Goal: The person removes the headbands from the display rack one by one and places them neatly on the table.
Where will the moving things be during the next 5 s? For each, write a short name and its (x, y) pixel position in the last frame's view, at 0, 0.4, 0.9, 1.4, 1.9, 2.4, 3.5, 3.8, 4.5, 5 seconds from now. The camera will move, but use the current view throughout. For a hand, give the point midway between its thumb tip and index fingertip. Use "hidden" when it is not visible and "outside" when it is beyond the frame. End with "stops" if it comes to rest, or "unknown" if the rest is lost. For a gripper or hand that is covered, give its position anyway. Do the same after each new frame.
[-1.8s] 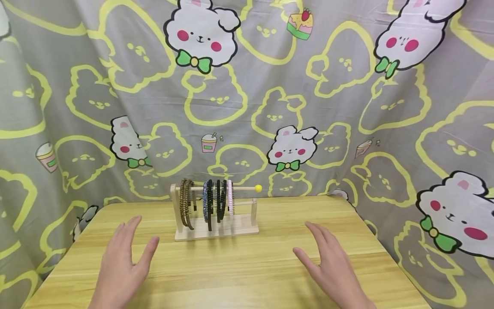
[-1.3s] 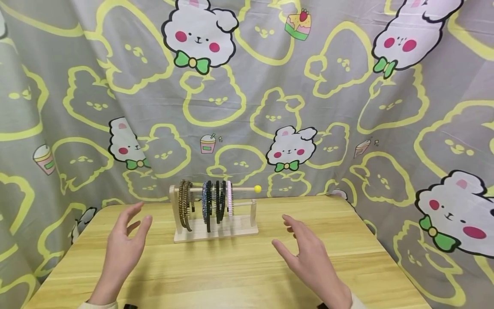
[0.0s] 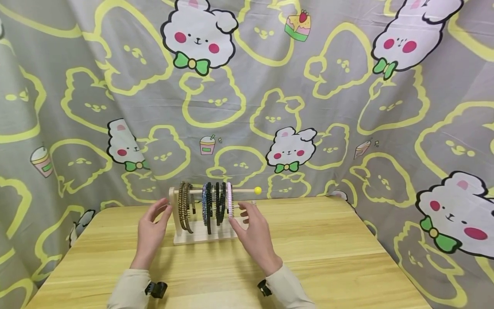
pale pink toothed headband: (229, 199) (229, 199) (229, 200) (229, 200) (230, 199) (236, 193) (256, 188) (268, 188) (281, 200) (277, 211)
left hand: (168, 203) (172, 208) (173, 211) stops
right hand: (233, 212) (229, 212) (228, 212) (230, 212) (230, 210) (235, 207) (253, 206) (264, 204) (275, 215) (271, 226)

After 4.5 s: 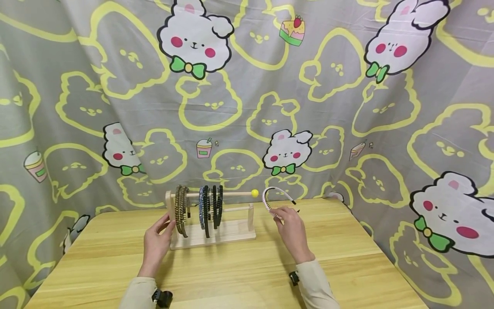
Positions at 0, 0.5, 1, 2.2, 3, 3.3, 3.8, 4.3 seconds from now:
pale pink toothed headband: (278, 202) (274, 213) (272, 222) (270, 216) stops
right hand: (272, 217) (269, 229) (266, 235) (266, 227) (264, 225) (266, 218) (261, 180) (231, 186)

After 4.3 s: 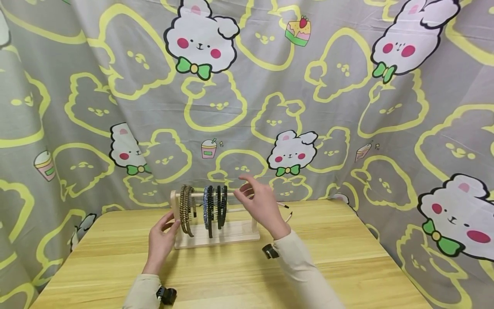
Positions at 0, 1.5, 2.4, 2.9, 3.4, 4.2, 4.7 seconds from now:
dark olive toothed headband: (224, 206) (226, 205) (242, 203) (250, 202) (257, 202) (276, 197) (293, 204)
right hand: (235, 186) (225, 201) (250, 199) (261, 197) (270, 195) (289, 190) (292, 202)

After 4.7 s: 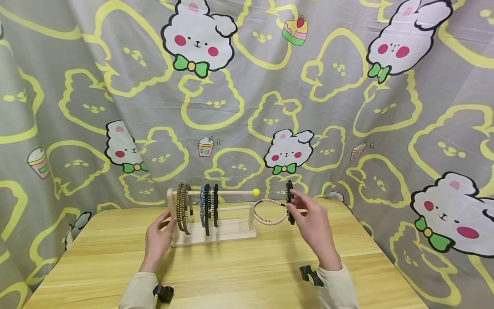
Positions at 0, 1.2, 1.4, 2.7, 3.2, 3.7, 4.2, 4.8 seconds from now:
dark olive toothed headband: (289, 202) (279, 238) stops
right hand: (288, 200) (270, 249) (271, 252) (269, 256) (268, 253) (267, 246) (242, 218) (215, 199)

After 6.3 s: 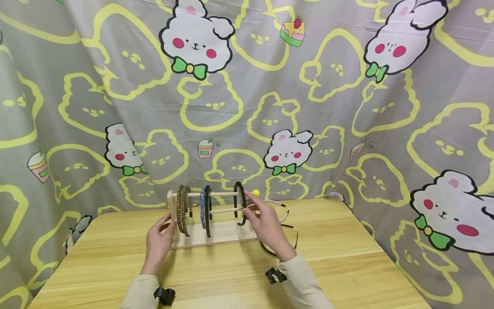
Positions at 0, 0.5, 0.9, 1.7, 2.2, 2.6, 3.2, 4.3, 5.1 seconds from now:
black toothed headband: (240, 203) (253, 201) (260, 197) (276, 189) (300, 192) (306, 195) (311, 208) (307, 219) (308, 218)
right hand: (243, 201) (260, 198) (270, 196) (291, 190) (306, 192) (305, 200) (302, 215) (309, 227) (308, 241)

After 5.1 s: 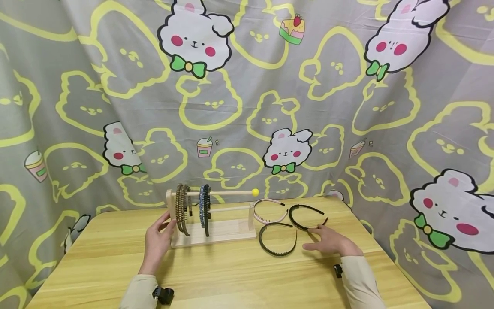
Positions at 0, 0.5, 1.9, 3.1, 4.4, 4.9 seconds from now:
long black toothed headband: (206, 209) (206, 209) (206, 209) (207, 210) (219, 196) (233, 189)
right hand: (307, 240) (307, 236) (285, 189) (205, 208) (216, 205) (231, 213)

